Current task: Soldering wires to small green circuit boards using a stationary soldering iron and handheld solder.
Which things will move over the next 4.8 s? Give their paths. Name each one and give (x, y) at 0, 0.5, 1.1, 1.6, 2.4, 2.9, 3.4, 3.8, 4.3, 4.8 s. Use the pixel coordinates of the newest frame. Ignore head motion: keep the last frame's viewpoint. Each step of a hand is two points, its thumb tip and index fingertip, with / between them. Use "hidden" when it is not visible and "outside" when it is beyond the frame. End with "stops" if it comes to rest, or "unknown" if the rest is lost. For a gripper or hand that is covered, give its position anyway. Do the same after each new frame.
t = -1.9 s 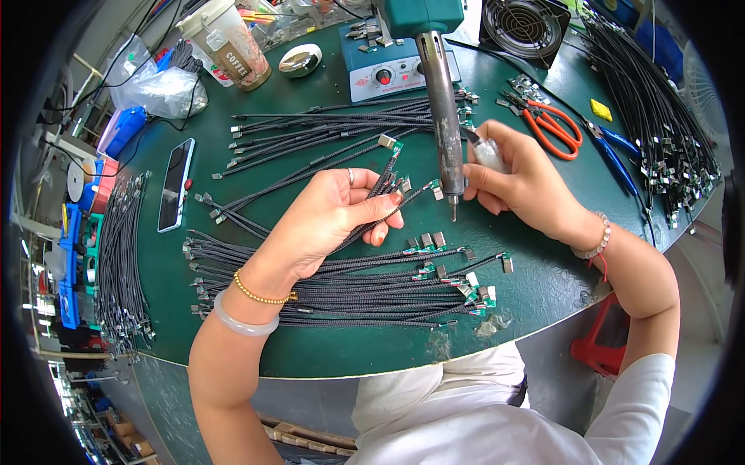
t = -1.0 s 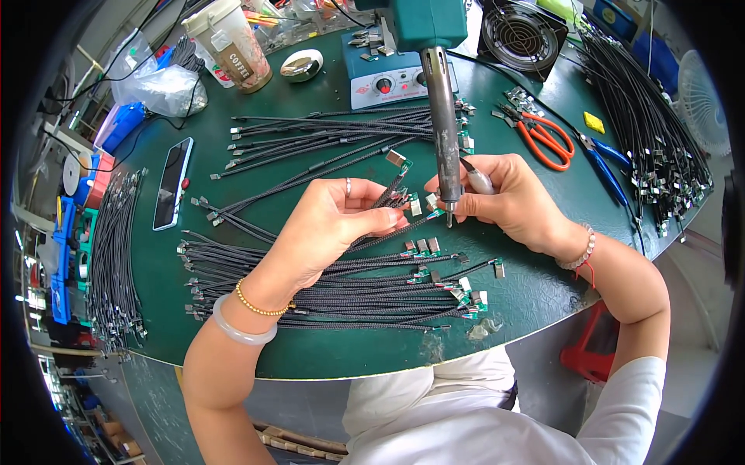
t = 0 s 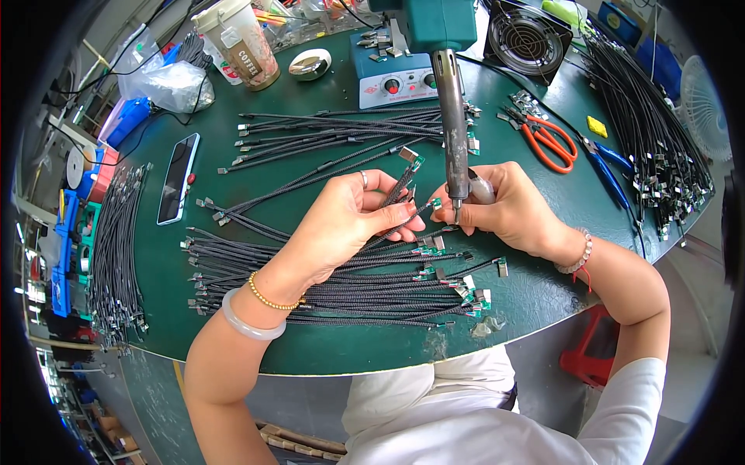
small bunch of black braided cables with green circuit boards: (395, 193) (401, 203) (397, 204) (398, 198) (383, 191) (382, 192) (373, 189) (358, 221) (421, 300) (398, 319)
craft knife with white wrapped handle: (480, 188) (488, 178) (483, 178) (479, 182) (477, 182) (477, 183) (470, 187) (485, 200) (555, 224) (557, 239)
left hand: (415, 208)/(410, 204) (425, 225)/(417, 210) (420, 225)/(410, 211) (416, 213)/(414, 204) (413, 207)/(397, 195) (406, 204)/(395, 191) (385, 199)/(385, 189) (399, 234)/(382, 214) (460, 254)/(414, 276) (444, 270)/(407, 297)
right hand: (451, 216)/(437, 205) (451, 196)/(438, 188) (446, 197)/(432, 189) (441, 205)/(435, 198) (444, 200)/(431, 192) (441, 206)/(436, 206) (434, 209)/(426, 206) (443, 224)/(439, 221) (508, 255)/(507, 245) (497, 271)/(499, 262)

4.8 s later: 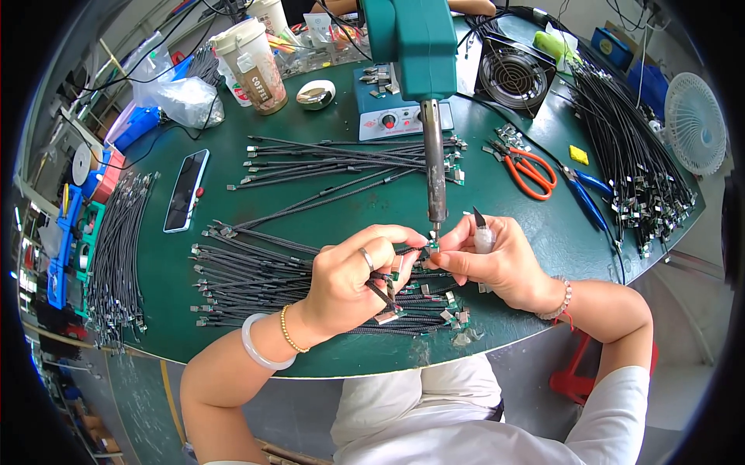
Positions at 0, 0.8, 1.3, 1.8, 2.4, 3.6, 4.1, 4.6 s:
small bunch of black braided cables with green circuit boards: (380, 285) (375, 285) (373, 287) (372, 288) (382, 275) (382, 215) (377, 217) (365, 212)
craft knife with white wrapped handle: (483, 238) (481, 239) (480, 240) (481, 239) (478, 235) (439, 214) (436, 215) (429, 212)
left hand: (409, 257)/(385, 269) (406, 257)/(378, 270) (406, 255)/(377, 271) (406, 254)/(369, 271) (408, 258)/(382, 266) (391, 221)/(393, 224) (385, 222)/(389, 225) (374, 217)/(378, 221)
right hand: (441, 257)/(445, 253) (437, 258)/(444, 256) (441, 260)/(442, 257) (437, 259)/(443, 253) (438, 252)/(440, 251) (412, 229)/(411, 231) (407, 231)/(409, 235) (416, 216)/(410, 216)

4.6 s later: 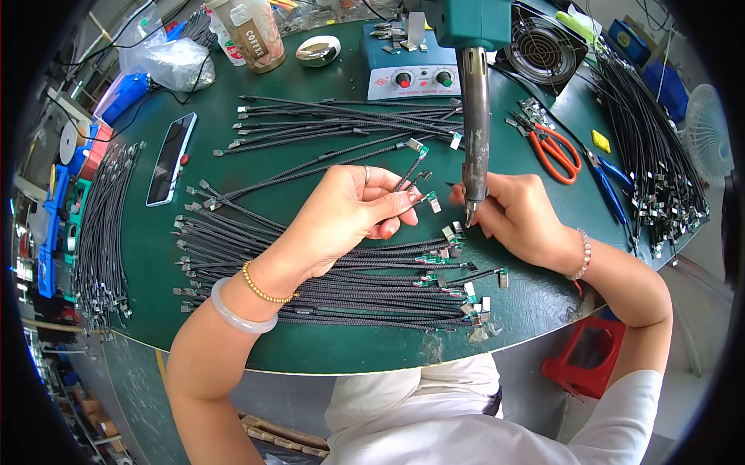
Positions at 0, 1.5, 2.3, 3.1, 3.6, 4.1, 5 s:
small bunch of black braided cables with green circuit boards: (400, 186) (397, 193) (400, 203) (383, 209) (388, 209) (394, 201) (398, 190)
left hand: (415, 195)/(418, 201) (410, 204)/(414, 209) (415, 215)/(411, 211) (397, 219)/(399, 208) (406, 227)/(396, 207) (411, 218)/(400, 201) (407, 202)/(400, 197)
right hand: (471, 197)/(461, 195) (464, 192)/(459, 194) (447, 206)/(442, 198) (434, 215)/(430, 201) (440, 203)/(431, 186) (446, 226)/(433, 184) (460, 218)/(453, 152)

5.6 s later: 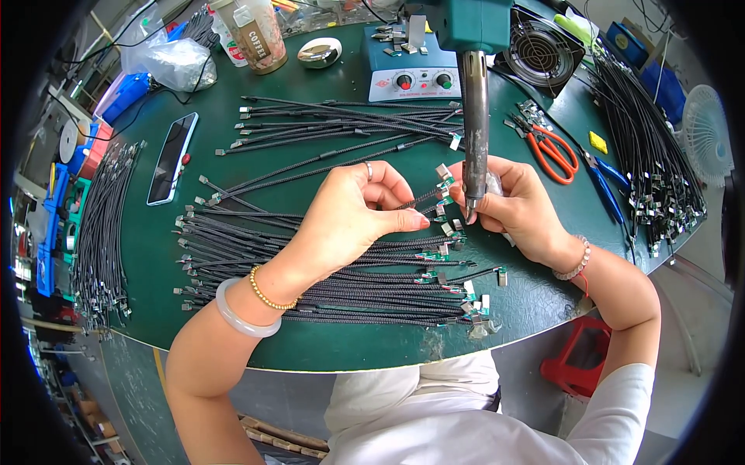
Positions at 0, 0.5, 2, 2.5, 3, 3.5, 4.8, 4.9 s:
small bunch of black braided cables with green circuit boards: (416, 201) (424, 200) (417, 217) hidden hidden hidden hidden hidden
large bunch of black braided cables with green circuit boards: (348, 119) (348, 119) (348, 119) (348, 119) (343, 124) (356, 153) (332, 223) (343, 222)
craft knife with white wrapped handle: (494, 188) (494, 186) (487, 202) (506, 186) hidden hidden (503, 192) (504, 187)
left hand: (425, 222)/(407, 203) (421, 209)/(414, 206) (410, 213)/(405, 219) (383, 194)/(379, 180) (333, 172)/(316, 107) (341, 179)/(341, 100) (409, 220)/(407, 219) (418, 215)/(417, 214)
right hand: (457, 199)/(446, 177) (466, 199)/(454, 185) (452, 216)/(445, 207) (477, 181)/(455, 189) (457, 156)/(471, 88) (443, 175)/(433, 131) (460, 207)/(447, 201) (459, 207)/(453, 205)

